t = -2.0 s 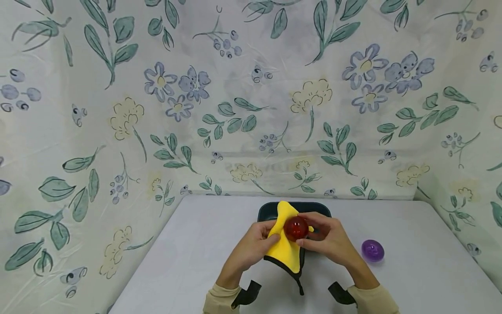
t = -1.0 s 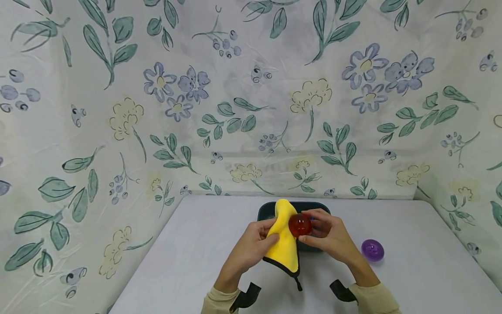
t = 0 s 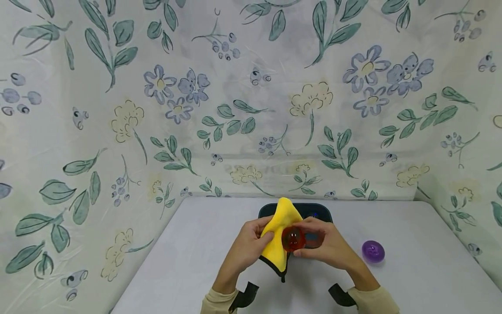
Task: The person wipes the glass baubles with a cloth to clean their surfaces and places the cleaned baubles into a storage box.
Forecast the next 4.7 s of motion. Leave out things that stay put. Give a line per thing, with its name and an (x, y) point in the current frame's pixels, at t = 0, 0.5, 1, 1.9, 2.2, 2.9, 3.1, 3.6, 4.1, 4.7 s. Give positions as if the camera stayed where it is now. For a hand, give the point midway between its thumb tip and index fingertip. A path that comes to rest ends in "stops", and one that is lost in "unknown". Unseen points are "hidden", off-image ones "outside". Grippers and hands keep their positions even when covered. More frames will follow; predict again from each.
red glass bauble: (293, 239) (292, 240) (292, 235) (297, 227) (299, 227) (300, 232) (298, 235) (295, 238) (294, 233) (296, 227)
left hand: (264, 222) (266, 225) (268, 227) (271, 231) (270, 229) (267, 222) (268, 221) (268, 221) (272, 225) (272, 228)
right hand: (279, 236) (279, 236) (279, 232) (286, 224) (287, 224) (284, 230) (282, 232) (281, 235) (281, 229) (284, 226)

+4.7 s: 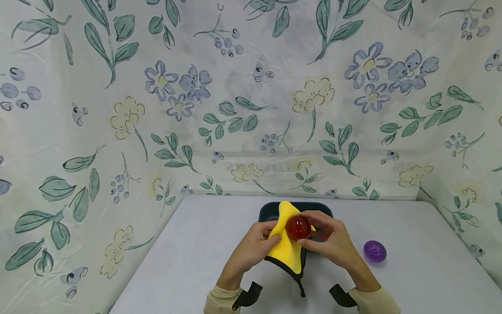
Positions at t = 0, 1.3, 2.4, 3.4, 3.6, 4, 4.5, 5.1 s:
red glass bauble: (298, 228) (303, 228) (295, 241) (295, 233) (296, 231) (296, 229) (300, 226) (302, 229)
right hand: (286, 226) (288, 227) (281, 237) (282, 231) (284, 229) (284, 227) (287, 223) (288, 228)

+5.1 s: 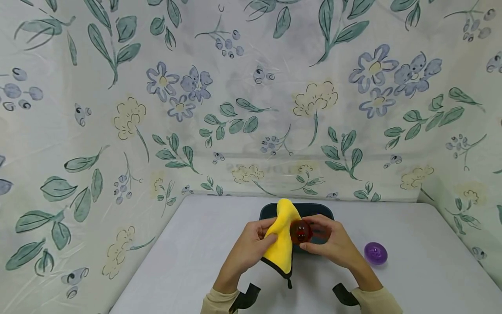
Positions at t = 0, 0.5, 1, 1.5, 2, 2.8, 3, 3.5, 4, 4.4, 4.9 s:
red glass bauble: (301, 232) (295, 240) (294, 238) (297, 232) (302, 230) (303, 235) (302, 238) (296, 245) (295, 239) (297, 234) (300, 232)
right hand: (287, 230) (280, 238) (281, 235) (285, 229) (289, 226) (286, 233) (285, 235) (280, 241) (281, 236) (284, 231) (285, 229)

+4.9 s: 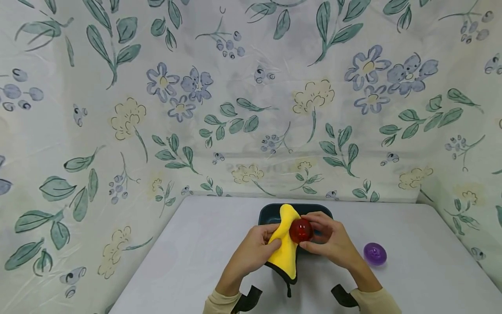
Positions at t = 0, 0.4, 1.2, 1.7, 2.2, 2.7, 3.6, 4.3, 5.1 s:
red glass bauble: (301, 230) (302, 230) (300, 240) (298, 242) (297, 238) (300, 230) (302, 231) (301, 239) (298, 240)
right hand: (287, 228) (288, 228) (285, 238) (283, 239) (283, 235) (286, 228) (288, 228) (285, 237) (282, 236)

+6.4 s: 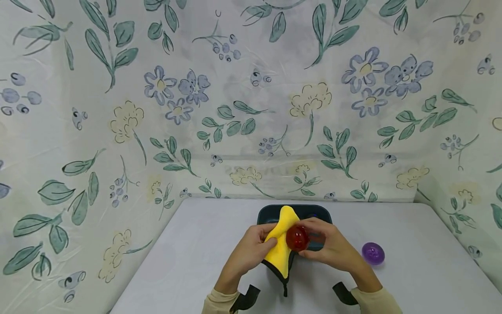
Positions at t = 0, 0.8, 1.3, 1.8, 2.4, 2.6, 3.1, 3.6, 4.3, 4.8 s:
yellow cloth with black trim: (281, 244) (281, 236) (280, 240) (280, 250) (279, 272) (268, 277) (250, 284) (248, 286) stops
red glass bauble: (297, 238) (296, 245) (294, 249) (296, 246) (299, 241) (299, 238) (308, 226) (310, 221) (311, 219) (307, 223)
left hand: (269, 230) (271, 226) (270, 229) (270, 234) (256, 253) (245, 259) (222, 271) (219, 274) stops
right hand: (283, 236) (280, 242) (279, 245) (282, 243) (285, 239) (287, 237) (295, 225) (298, 220) (298, 217) (294, 221)

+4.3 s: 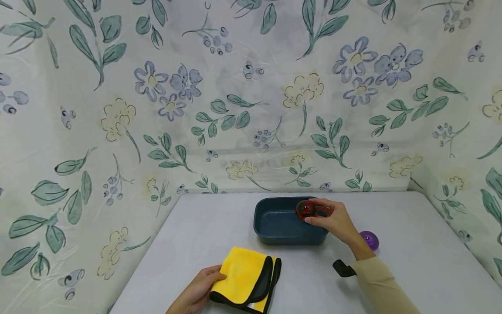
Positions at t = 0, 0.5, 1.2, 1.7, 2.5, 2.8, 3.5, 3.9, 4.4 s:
red glass bauble: (306, 210) (302, 214) (301, 220) (301, 223) (301, 226) (301, 226) (307, 224) stops
right hand: (294, 209) (290, 213) (288, 217) (286, 221) (288, 227) (290, 223) (342, 210) (358, 218) (354, 234)

